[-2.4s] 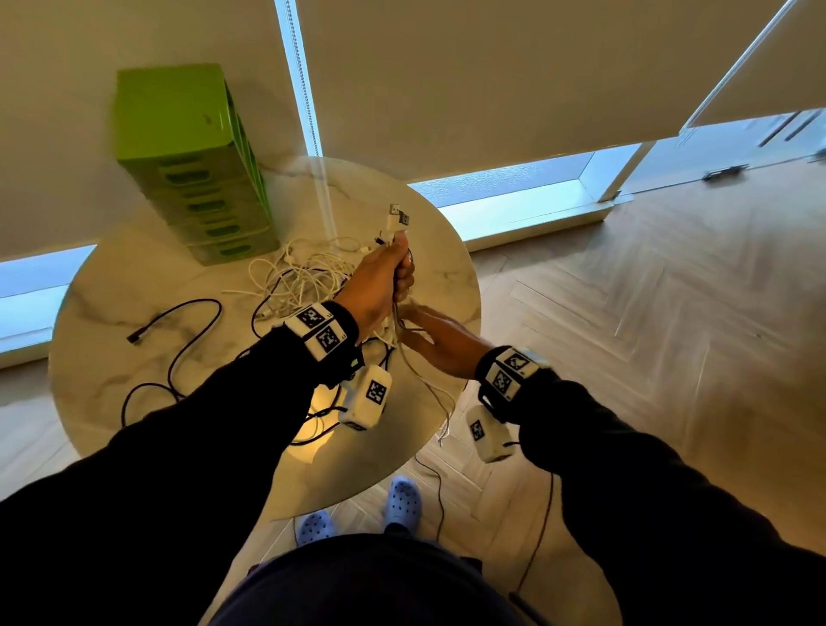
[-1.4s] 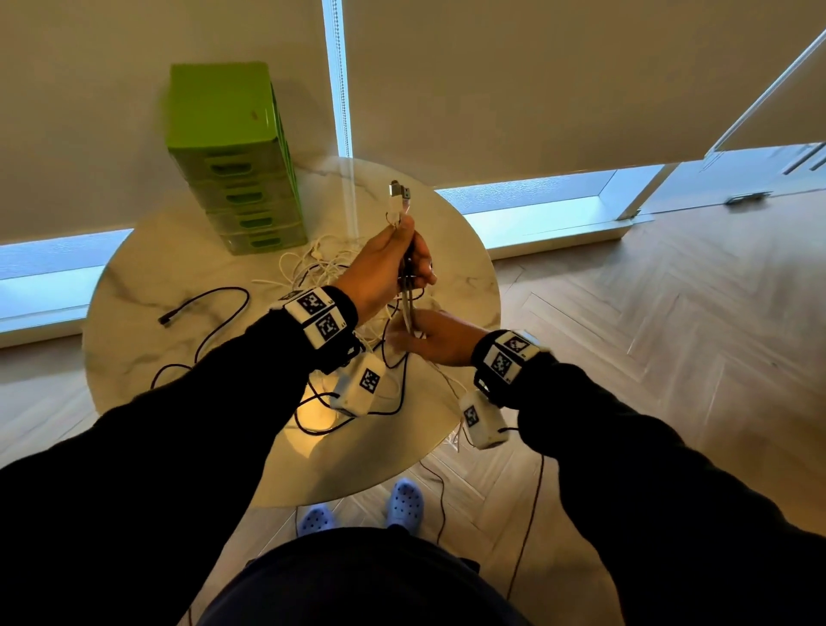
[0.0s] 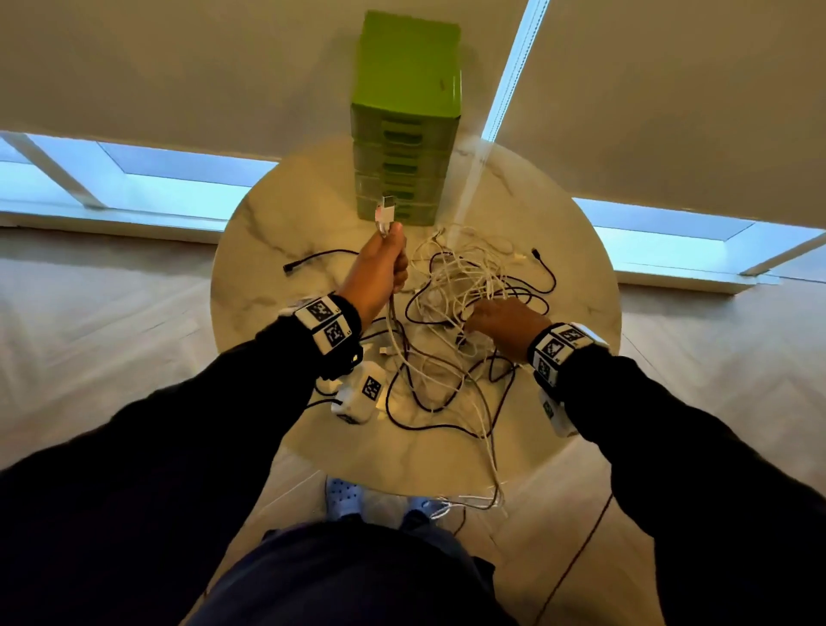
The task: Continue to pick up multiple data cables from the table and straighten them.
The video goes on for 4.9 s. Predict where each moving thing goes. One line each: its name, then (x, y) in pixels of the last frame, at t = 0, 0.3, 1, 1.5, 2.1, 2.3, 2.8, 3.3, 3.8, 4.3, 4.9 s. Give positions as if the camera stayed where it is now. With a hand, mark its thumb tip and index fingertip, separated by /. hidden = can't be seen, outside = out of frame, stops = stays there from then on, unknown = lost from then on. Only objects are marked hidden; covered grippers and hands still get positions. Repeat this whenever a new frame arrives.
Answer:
bundle of data cables: (390, 310) (406, 319) (437, 328) (476, 321) (474, 307) (459, 283) (428, 309) (434, 245) (428, 301) (403, 245) (430, 288)
black data cable: (497, 294) (450, 256) (491, 269) (504, 273) (490, 303) (484, 296) (475, 243) (465, 263) (451, 229) (440, 250) (459, 275)
left hand: (396, 226)/(398, 250) (421, 243)/(421, 265) (454, 263)/(455, 283) (497, 239)/(484, 263) (467, 220)/(476, 249) (459, 183)/(459, 212) (443, 227)/(451, 267) (387, 149)/(409, 175) (443, 218)/(450, 254) (371, 164)/(369, 172) (448, 204)/(452, 219)
right hand: (497, 333)/(465, 327) (467, 292)/(451, 272) (506, 264)/(511, 273) (510, 288)/(508, 291) (496, 320)/(503, 341) (499, 318)/(503, 339) (482, 258)/(481, 278) (485, 294)/(485, 306) (457, 232)/(458, 249) (482, 298)/(485, 312) (480, 258)/(473, 279)

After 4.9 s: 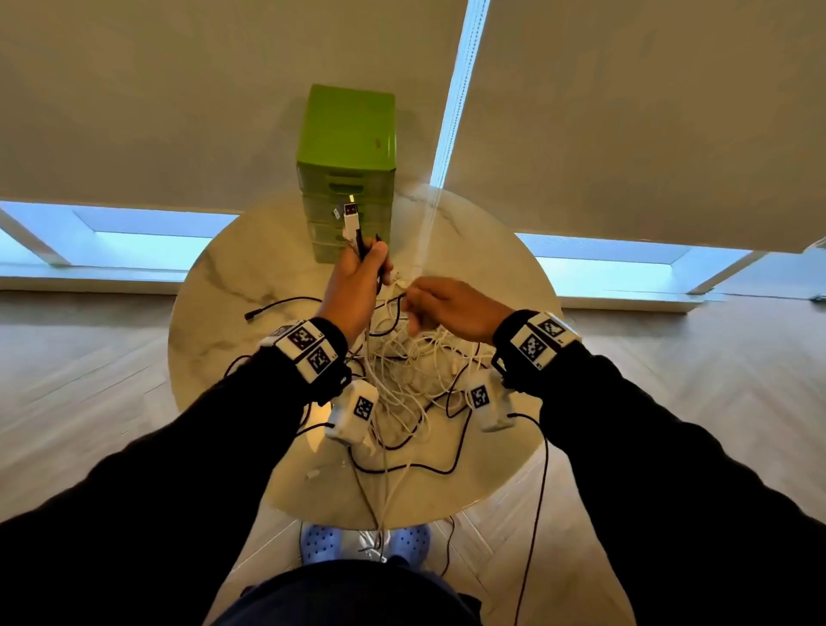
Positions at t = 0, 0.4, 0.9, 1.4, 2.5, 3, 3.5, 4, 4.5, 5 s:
bundle of data cables: (369, 320) (505, 336) (567, 372) (566, 372) (524, 317) (415, 336) (377, 339) (360, 344) (341, 365) (360, 373)
black data cable: (396, 307) (522, 376) (606, 409) (598, 367) (560, 341) (447, 370) (435, 345) (416, 359) (399, 377) (418, 386)
left hand: (380, 245)/(384, 257) (534, 273)/(547, 284) (603, 292)/(600, 318) (592, 297)/(610, 327) (518, 255)/(508, 269) (417, 275)/(411, 276) (379, 283)/(362, 288) (365, 293)/(347, 297) (345, 314)/(326, 321) (375, 337)/(374, 322)
right hand: (413, 290)/(409, 310) (507, 337)/(492, 337) (605, 474)/(628, 453) (604, 380)/(589, 390) (591, 379)/(601, 389) (439, 475)/(453, 441) (448, 361)/(460, 335) (404, 334)/(394, 340) (391, 350)/(402, 355) (395, 329)/(391, 335)

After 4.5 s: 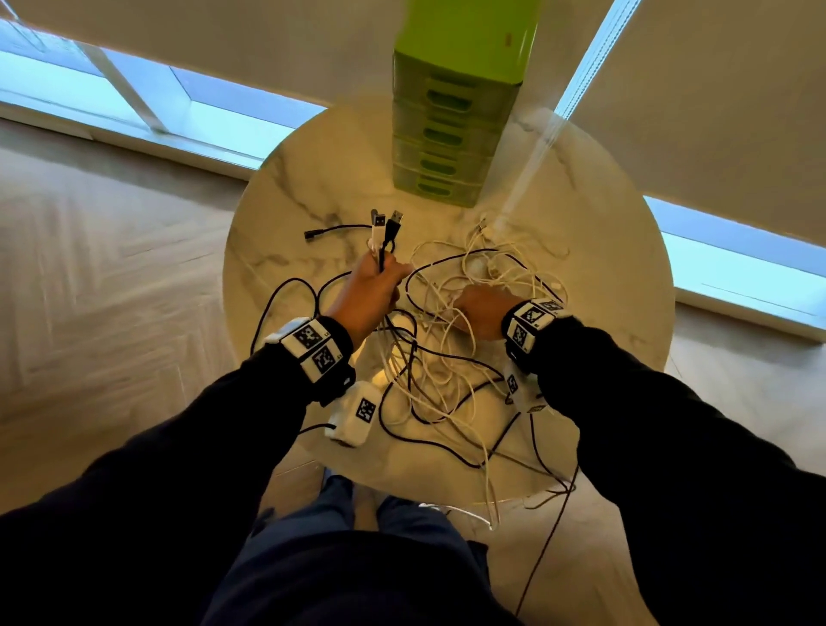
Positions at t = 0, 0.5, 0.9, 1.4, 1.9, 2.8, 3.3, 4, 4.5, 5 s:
bundle of data cables: (388, 325) (408, 336) (408, 335) (409, 333) (400, 322) (415, 294) (391, 263) (410, 247) (411, 321) (422, 292)
black data cable: (452, 358) (470, 369) (470, 373) (473, 371) (453, 365) (447, 326) (451, 320) (463, 351) (465, 360) (443, 338)
white data cable: (457, 305) (458, 300) (456, 281) (481, 307) (447, 259) (439, 279) (452, 255) (426, 277) (475, 238) (445, 269)
left hand: (408, 266)/(382, 272) (435, 300)/(439, 281) (438, 288)/(442, 280) (449, 269)/(460, 283) (441, 255)/(440, 257) (406, 205)/(422, 237) (394, 156)/(426, 207) (375, 139)/(388, 171) (463, 228)/(460, 256) (430, 200)/(432, 223)
right hand: (451, 314)/(462, 321) (462, 296)/(455, 301) (471, 291)/(471, 293) (512, 328)/(505, 321) (444, 272)/(437, 289) (446, 285)/(454, 306) (485, 262)/(483, 289) (450, 314)/(454, 327) (485, 239)/(480, 269) (441, 279)/(442, 299)

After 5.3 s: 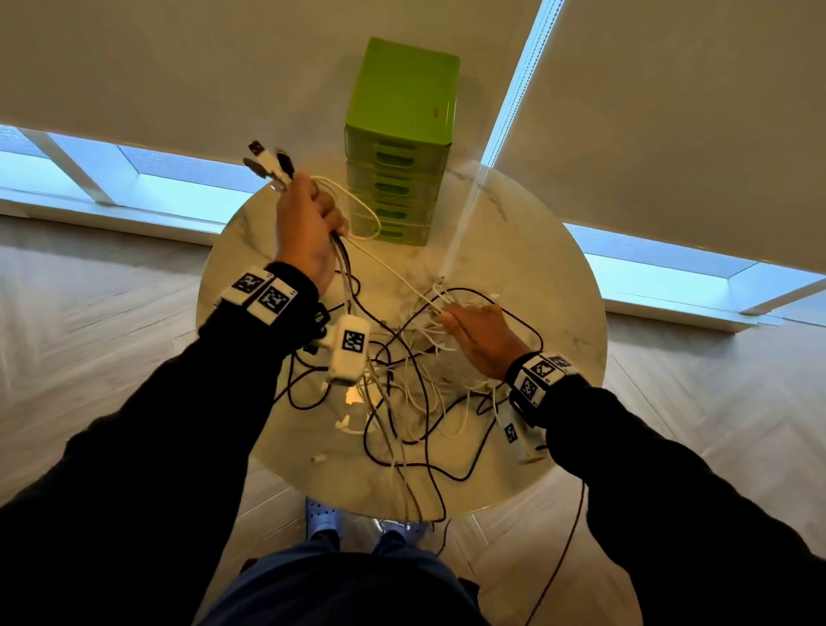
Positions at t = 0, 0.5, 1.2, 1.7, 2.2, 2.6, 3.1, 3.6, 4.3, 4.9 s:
bundle of data cables: (343, 265) (377, 338) (325, 255) (388, 313) (517, 323) (547, 393) (523, 374) (525, 366) (536, 367) (571, 346)
black data cable: (403, 342) (430, 380) (379, 339) (428, 371) (523, 419) (574, 466) (576, 431) (581, 431) (583, 439) hidden
white data cable: (394, 271) (413, 260) (357, 222) (437, 247) (564, 355) (589, 394) (576, 362) (537, 440) (633, 446) hidden
left hand: (311, 179)/(312, 198) (407, 270)/(401, 274) (315, 164)/(322, 177) (435, 217)/(448, 225) (559, 240)/(561, 263) (600, 324)/(605, 350) (563, 287)/(566, 314) (552, 292)/(559, 319) (568, 289)/(569, 319) (597, 274)/(588, 305)
right hand: (445, 313)/(445, 331) (429, 261)/(429, 282) (456, 320)/(465, 334) (432, 249)/(428, 228) (634, 342)/(621, 353) (609, 420)/(601, 385) (586, 380)/(576, 390) (557, 393)/(548, 367) (629, 455)/(624, 431) (562, 390)/(565, 419)

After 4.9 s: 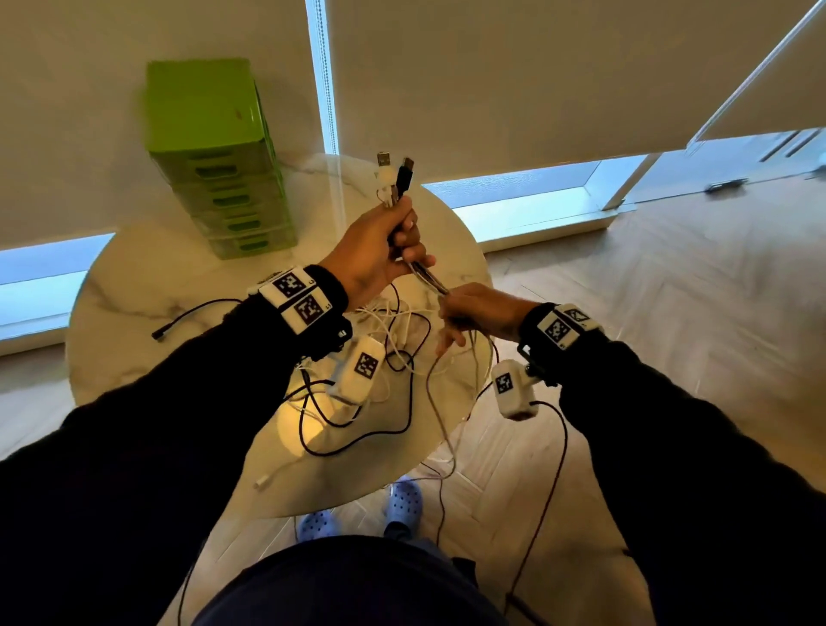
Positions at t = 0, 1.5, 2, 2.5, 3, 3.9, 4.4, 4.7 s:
bundle of data cables: (421, 271) (297, 296) (238, 324) (237, 347) (256, 345) (257, 365) (251, 354) (265, 331)
white data cable: hidden hidden hidden (310, 331) (295, 297) (276, 280) (318, 254) (268, 285)
left hand: (409, 201)/(409, 228) (249, 207)/(258, 227) (198, 253)/(203, 267) (203, 278)/(207, 290) (262, 274)/(258, 277) (269, 302)/(275, 307) (245, 280)/(249, 279) (240, 254)/(241, 267)
right hand: (438, 313)/(447, 335) (357, 410)/(369, 399) (312, 305)/(306, 311) (313, 331)/(321, 328) (301, 304)/(303, 305) (291, 297)/(298, 295) (304, 206)/(311, 233) (248, 259)/(259, 272)

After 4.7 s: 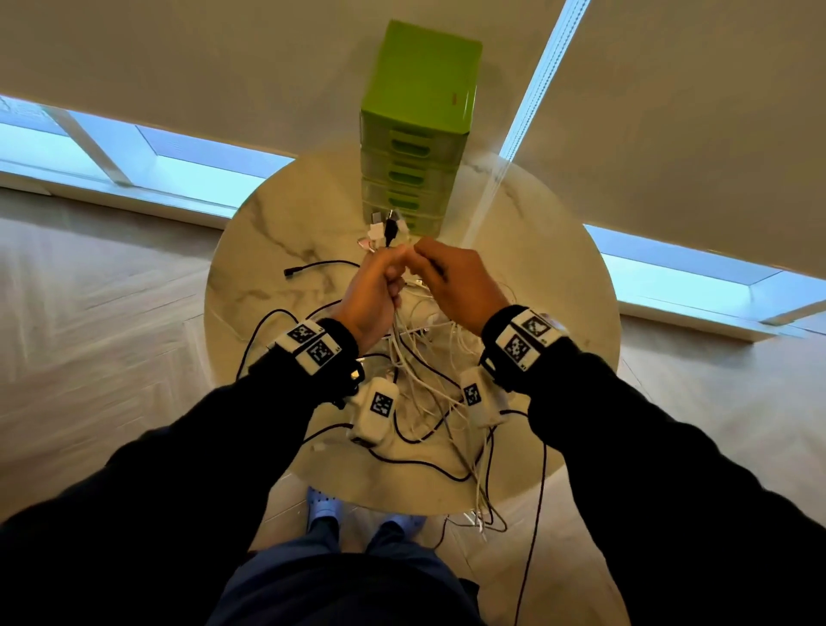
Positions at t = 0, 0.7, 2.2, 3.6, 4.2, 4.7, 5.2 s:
bundle of data cables: (394, 329) (383, 315) (348, 267) (306, 235) (362, 334) (418, 343) (509, 384)
white data cable: (416, 287) (395, 276) (396, 269) (390, 252) (428, 247) (479, 298) (568, 418)
left hand: (406, 247)/(400, 259) (359, 222)/(365, 217) (314, 162)/(331, 191) (271, 119)/(292, 147) (424, 256)/(422, 249) (487, 302)/(484, 316) (577, 325)/(585, 342)
right hand: (409, 254)/(411, 269) (401, 288)/(412, 308) (432, 291)/(435, 310) (465, 303)/(467, 325) (429, 250)/(418, 254) (479, 313)/(479, 287) (612, 435)/(609, 449)

